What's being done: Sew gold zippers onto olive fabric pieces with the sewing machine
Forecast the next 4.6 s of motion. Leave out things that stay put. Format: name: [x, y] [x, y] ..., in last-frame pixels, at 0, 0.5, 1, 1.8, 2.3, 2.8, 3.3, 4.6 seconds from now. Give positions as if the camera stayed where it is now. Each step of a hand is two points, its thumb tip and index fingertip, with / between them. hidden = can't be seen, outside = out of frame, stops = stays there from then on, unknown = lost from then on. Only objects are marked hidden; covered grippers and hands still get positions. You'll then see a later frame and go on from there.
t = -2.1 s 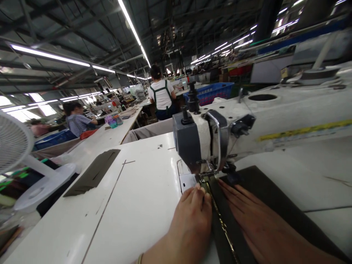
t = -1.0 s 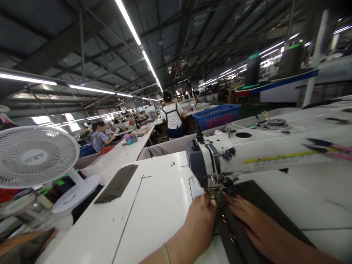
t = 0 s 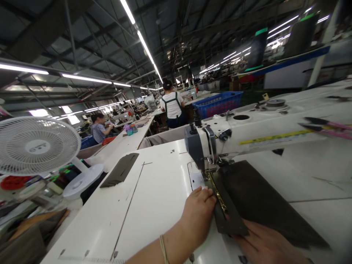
olive fabric piece with gold zipper: [247, 199] [240, 186] [233, 183] [239, 186] [239, 188] [237, 188] [238, 187] [238, 180]
left hand: [215, 204]/[218, 199] [211, 192]/[213, 190] [213, 199]/[214, 193] [215, 199]/[220, 193] [214, 199]/[221, 193] [212, 199]/[222, 193] [214, 201]/[220, 198] [215, 194]/[217, 194]
right hand: [241, 237]/[226, 237] [232, 216]/[220, 219] [219, 187]/[213, 189] [223, 175]/[223, 179] [223, 176]/[222, 175] [222, 173]/[223, 175] [231, 213]/[220, 211] [229, 202]/[221, 211]

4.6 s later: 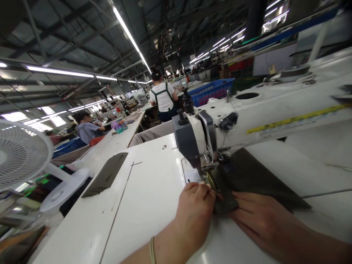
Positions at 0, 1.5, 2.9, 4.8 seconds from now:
olive fabric piece with gold zipper: [242, 178] [234, 168] [232, 165] [258, 194]
left hand: [214, 197]/[216, 196] [208, 191]/[210, 189] [204, 186]/[205, 186] outside/[285, 243]
right hand: [234, 209]/[223, 219] [229, 194]/[215, 199] [220, 178]/[209, 180] unknown

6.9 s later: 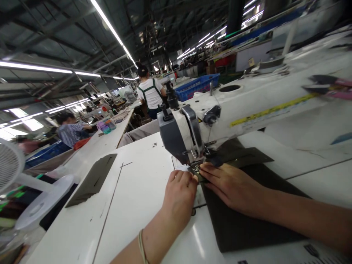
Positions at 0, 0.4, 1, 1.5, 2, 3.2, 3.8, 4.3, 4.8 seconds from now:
olive fabric piece with gold zipper: [242, 191] [240, 192] [239, 188] [239, 185] [238, 184] [241, 228] [251, 178] [250, 210] [247, 209]
left hand: [196, 182]/[198, 182] [197, 180]/[198, 182] [195, 179]/[197, 180] [193, 178]/[196, 180] [193, 178]/[196, 179] [220, 202]/[221, 197] [201, 197]/[204, 203] [204, 201]/[205, 200] [202, 205]/[205, 201]
right hand: [209, 180]/[199, 173] [209, 179]/[200, 173] [206, 177]/[197, 171] [207, 177]/[196, 171] [205, 177]/[194, 172] [238, 217]/[249, 228] [207, 195]/[203, 180] unknown

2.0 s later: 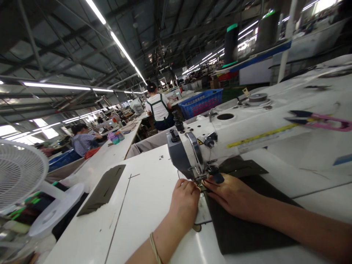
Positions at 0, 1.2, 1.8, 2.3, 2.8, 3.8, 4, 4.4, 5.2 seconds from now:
olive fabric piece with gold zipper: [242, 201] [241, 242] [252, 195] [254, 229] [251, 227] [249, 225] [253, 228] [254, 226] [238, 215]
left hand: [198, 192]/[201, 194] [224, 218]/[224, 213] [205, 211]/[208, 218] [209, 217]/[210, 216] [207, 221]/[210, 216] [203, 211]/[208, 196] [205, 209]/[212, 198] [210, 206]/[212, 200] [206, 205]/[210, 198]
right hand: [210, 192]/[200, 186] [235, 229]/[247, 242] [212, 211]/[208, 196] unknown

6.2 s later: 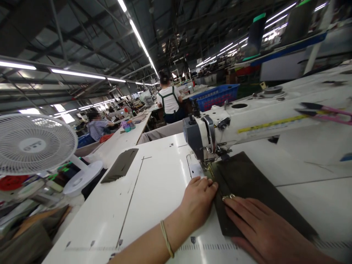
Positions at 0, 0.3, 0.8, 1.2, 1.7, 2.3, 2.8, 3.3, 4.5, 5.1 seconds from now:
olive fabric piece with gold zipper: [247, 191] [248, 191] [242, 184] [242, 179] [239, 172] [239, 176] [240, 177] [235, 172] [233, 167] [233, 163]
left hand: [213, 194]/[218, 187] [216, 195]/[217, 189] [214, 186]/[216, 182] [215, 199]/[220, 190] [221, 199]/[218, 201] [222, 200]/[224, 203] [222, 198]/[225, 201] [215, 187]/[218, 191] [207, 181]/[213, 183] [208, 180]/[214, 181]
right hand: [235, 227]/[224, 214] [239, 232]/[226, 215] [235, 218]/[224, 205] [243, 209]/[226, 200] [227, 196]/[228, 201] [239, 205]/[224, 202] [242, 204]/[223, 196] [232, 190]/[218, 185] unknown

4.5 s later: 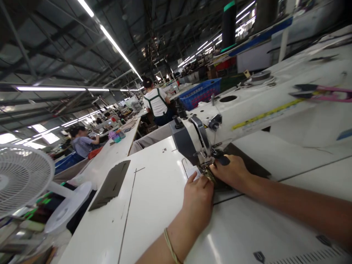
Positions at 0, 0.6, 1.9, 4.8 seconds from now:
olive fabric piece with gold zipper: [234, 169] [233, 165] [226, 161] [263, 189]
left hand: [209, 189]/[216, 191] [210, 189]/[216, 188] [209, 180]/[211, 181] [227, 199]/[231, 194]

